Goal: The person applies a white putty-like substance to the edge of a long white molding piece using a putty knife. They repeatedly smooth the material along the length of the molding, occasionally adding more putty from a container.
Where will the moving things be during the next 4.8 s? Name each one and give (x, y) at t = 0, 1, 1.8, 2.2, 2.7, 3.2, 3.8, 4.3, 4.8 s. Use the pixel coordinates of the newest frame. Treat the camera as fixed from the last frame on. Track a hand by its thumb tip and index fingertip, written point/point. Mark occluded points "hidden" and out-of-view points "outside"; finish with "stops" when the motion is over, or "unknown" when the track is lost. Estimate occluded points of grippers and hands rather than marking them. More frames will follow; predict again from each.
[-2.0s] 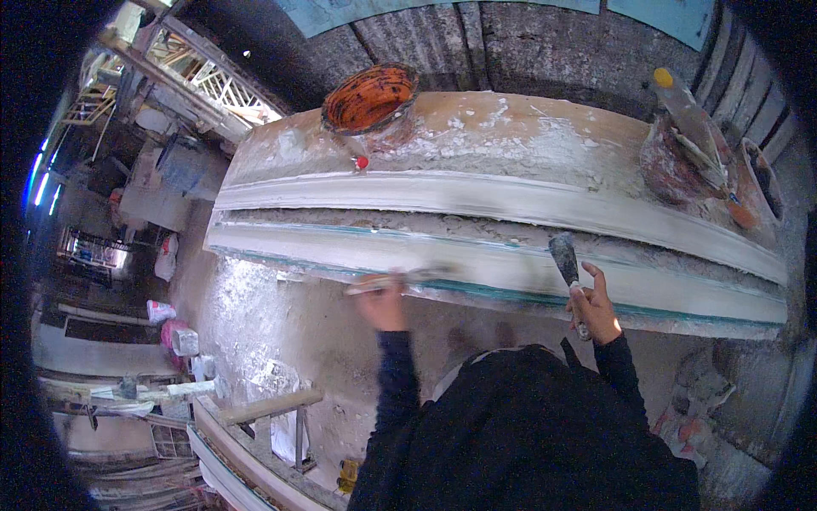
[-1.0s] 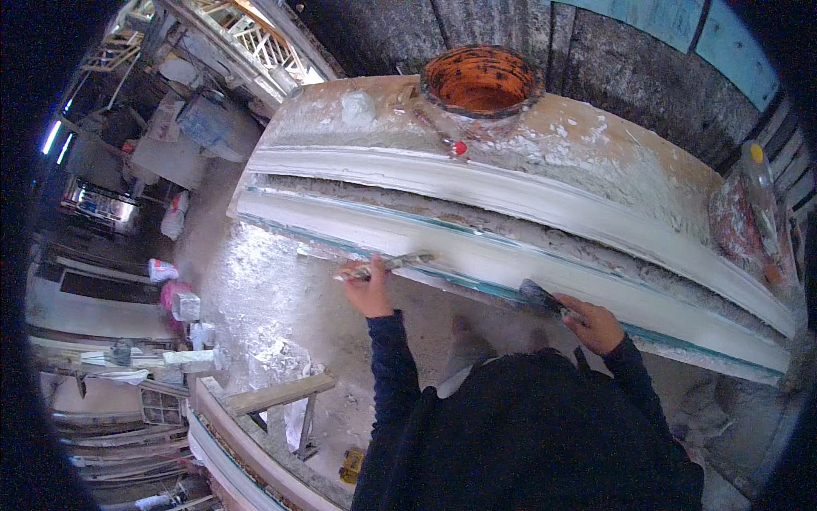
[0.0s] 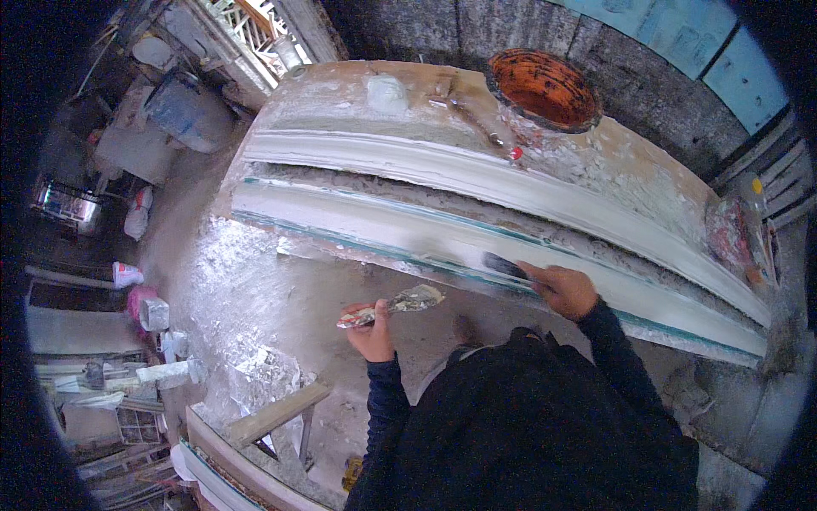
plaster-covered paintbrush: (391, 308) (404, 316) (412, 307) (398, 330) (405, 319) (438, 311) (412, 327) (403, 328) (399, 324)
putty knife with dark blade: (522, 273) (520, 269) (479, 270) (567, 297) (444, 261) (583, 306) (437, 258) (519, 284) (510, 279)
left hand: (382, 301)/(366, 306) (391, 311)/(377, 317) (402, 299)/(387, 306) (386, 326)/(374, 335) (392, 316)/(376, 323) (431, 305)/(415, 312) (400, 320)/(385, 329) (391, 323)/(378, 331) (389, 320)/(374, 327)
right hand: (537, 288)/(522, 261) (533, 281)/(515, 256) (492, 282)/(476, 257) (582, 310)/(567, 285) (459, 269)/(437, 245) (594, 317)/(582, 294) (451, 264)/(435, 238) (534, 297)/(516, 270) (523, 287)/(502, 263)

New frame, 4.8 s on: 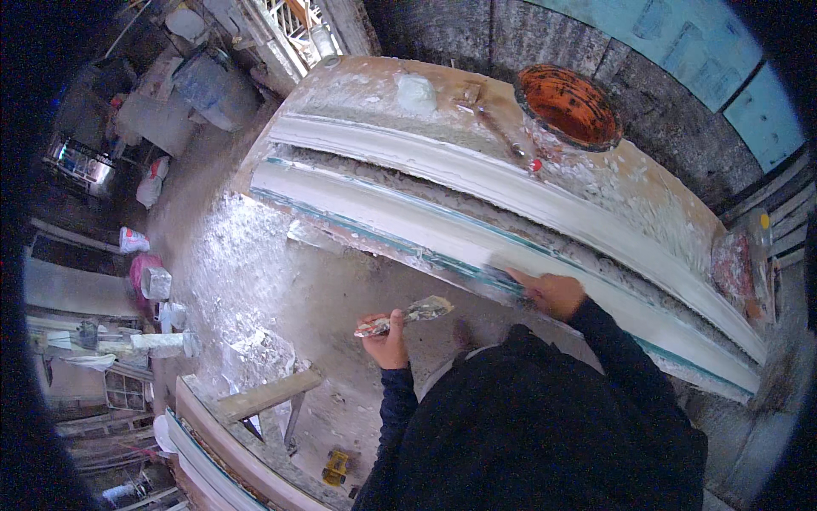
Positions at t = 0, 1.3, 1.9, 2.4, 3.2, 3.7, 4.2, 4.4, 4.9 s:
plaster-covered paintbrush: (405, 317) (407, 306) (393, 312) (401, 307) (397, 312) (420, 302) (417, 302) (417, 305) (462, 305)
putty knife with dark blade: (517, 285) (520, 293) (533, 298) (529, 297) (536, 295) (511, 287) (514, 287) (530, 298) (497, 268)
left hand: (395, 312)/(379, 317) (400, 298)/(383, 302) (385, 305)/(370, 311) (394, 299)/(375, 303) (387, 306)/(372, 310) (413, 297)/(396, 298) (412, 295)/(395, 297) (410, 297)/(393, 300) (464, 294)/(449, 296)
right hand: (530, 294)/(512, 269) (540, 304)/(511, 292) (546, 309)/(527, 294) (542, 307)/(523, 292) (548, 302)/(531, 288) (521, 299)/(503, 281) (534, 300)/(510, 287) (543, 306)/(525, 292) (505, 278)/(491, 254)

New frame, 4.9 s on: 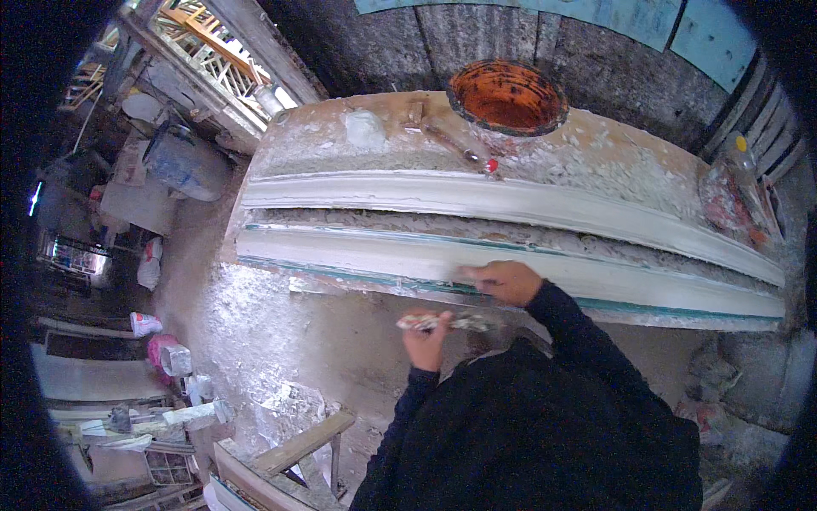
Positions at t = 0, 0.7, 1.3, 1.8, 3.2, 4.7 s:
plaster-covered paintbrush: (448, 323) (313, 283) (433, 285) (492, 280) (312, 333) (342, 333)
putty knife with dark blade: (472, 280) (577, 259) (585, 263) (594, 280) (370, 272) (401, 283)
left hand: (447, 313)/(434, 318) (309, 277)/(299, 289) (425, 275)/(409, 280) (480, 272)/(461, 270) (305, 333)/(297, 339) (334, 332)/(325, 337)
right hand: (483, 287)/(463, 267) (582, 278)/(579, 255) (586, 279)/(582, 252) (596, 291)/(601, 258) (378, 279)/(371, 262) (418, 291)/(400, 272)

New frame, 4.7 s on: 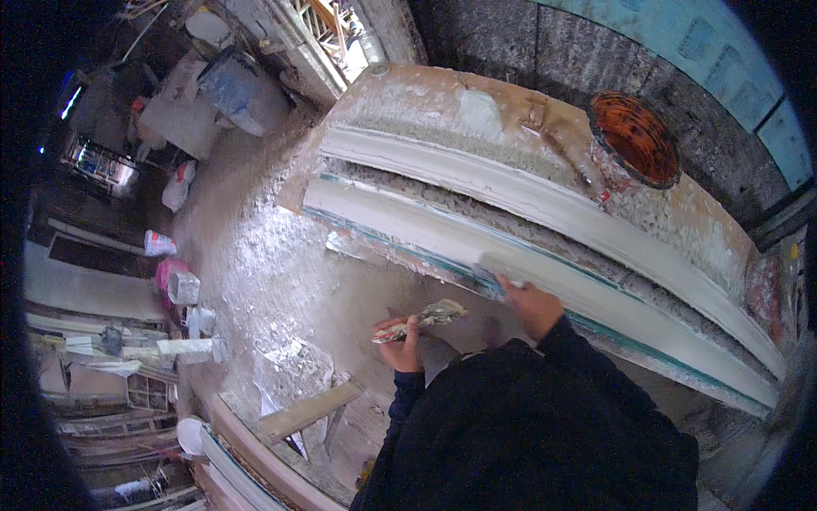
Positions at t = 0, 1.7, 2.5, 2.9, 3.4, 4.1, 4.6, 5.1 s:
plaster-covered paintbrush: (420, 322) (324, 221) (318, 231) (492, 250) (535, 292) (297, 236) (291, 248) (304, 229)
putty knife with dark blade: (499, 286) (561, 280) (603, 304) (639, 308) (647, 331) (486, 276) (368, 232) (425, 223)
left hand: (413, 319)/(398, 321) (324, 213)/(311, 220) (322, 225)/(304, 230) (489, 239)/(474, 236) (534, 280)/(517, 274) (288, 233)/(276, 243) (282, 243)/(274, 249) (297, 225)/(288, 227)
right hand: (513, 299)/(501, 275) (565, 303)/(568, 273) (603, 318)/(607, 294) (638, 322)/(648, 303) (643, 341)/(654, 326) (502, 291)/(488, 265) (377, 240)/(366, 222) (431, 240)/(427, 212)

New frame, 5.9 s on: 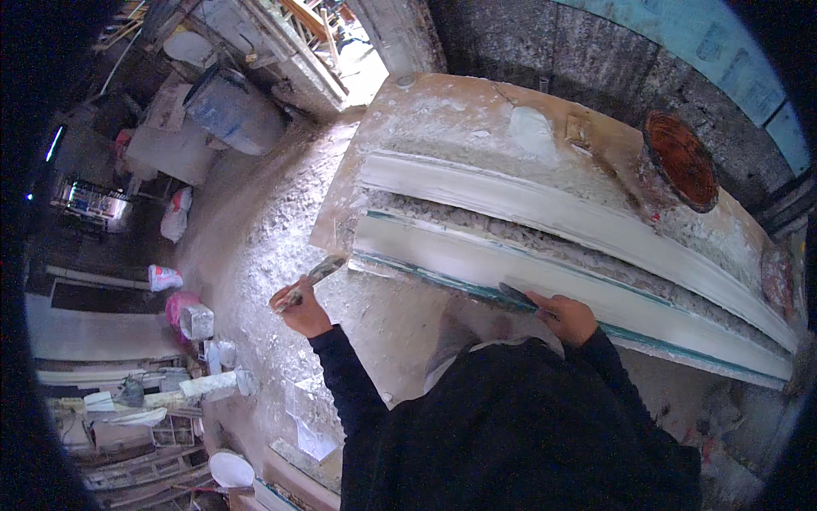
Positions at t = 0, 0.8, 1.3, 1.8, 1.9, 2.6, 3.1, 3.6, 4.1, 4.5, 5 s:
plaster-covered paintbrush: (310, 281) (323, 298) (355, 286) (354, 297) (358, 293) (360, 298) (364, 308) (379, 310) (372, 311) (363, 314) (439, 282)
putty knife with dark blade: (532, 304) (454, 266) (475, 285) (470, 289) (438, 280) (471, 281) (482, 285) (528, 300) (487, 286) (419, 265) (520, 268)
left hand: (306, 277)/(293, 288) (317, 296)/(302, 305) (351, 284)/(333, 286) (350, 292)/(334, 295) (353, 289)/(337, 292) (357, 295)/(340, 298) (358, 303)/(341, 306) (376, 306)/(358, 308) (368, 309)/(350, 312) (359, 311)/(342, 314) (436, 275)/(421, 273)
right hand: (543, 315)/(530, 291) (464, 275)/(444, 259) (489, 300)/(469, 288) (485, 299)/(463, 283) (459, 290)/(440, 271) (485, 294)/(476, 268) (493, 297)/(483, 271) (531, 308)/(524, 284) (496, 296)/(487, 271) (435, 277)/(424, 253) (523, 281)/(522, 253)

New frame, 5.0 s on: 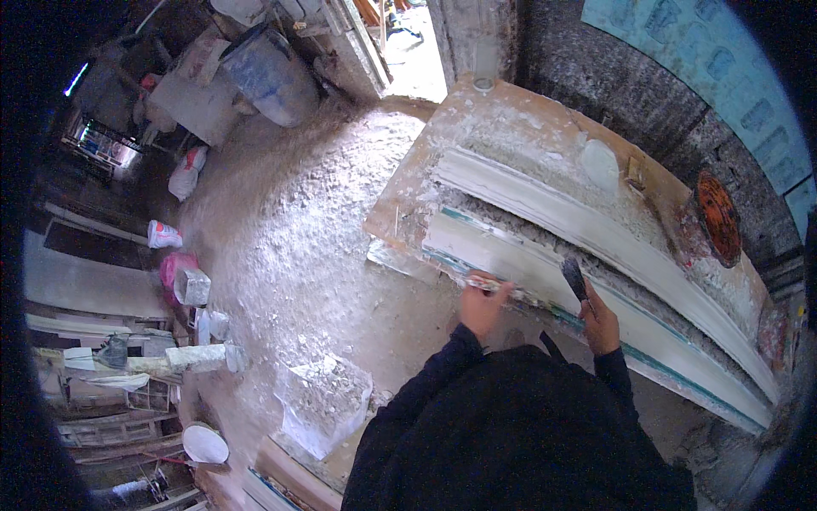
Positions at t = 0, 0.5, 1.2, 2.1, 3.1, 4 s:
plaster-covered paintbrush: (507, 293) (361, 250) (333, 304) (364, 307) (362, 322) (366, 309)
putty knife with dark blade: (582, 291) (549, 301) (512, 288) (480, 273) (447, 256) (455, 261)
left hand: (505, 285)/(489, 281) (360, 245)/(343, 250) (330, 299)/(317, 309) (358, 302)/(346, 310) (355, 318)/(342, 326) (361, 304)/(347, 311)
right hand: (583, 303)/(585, 277) (558, 312)/(552, 286) (526, 295)/(502, 282) (495, 280)/(474, 270) (460, 264)/(441, 250) (472, 269)/(450, 256)

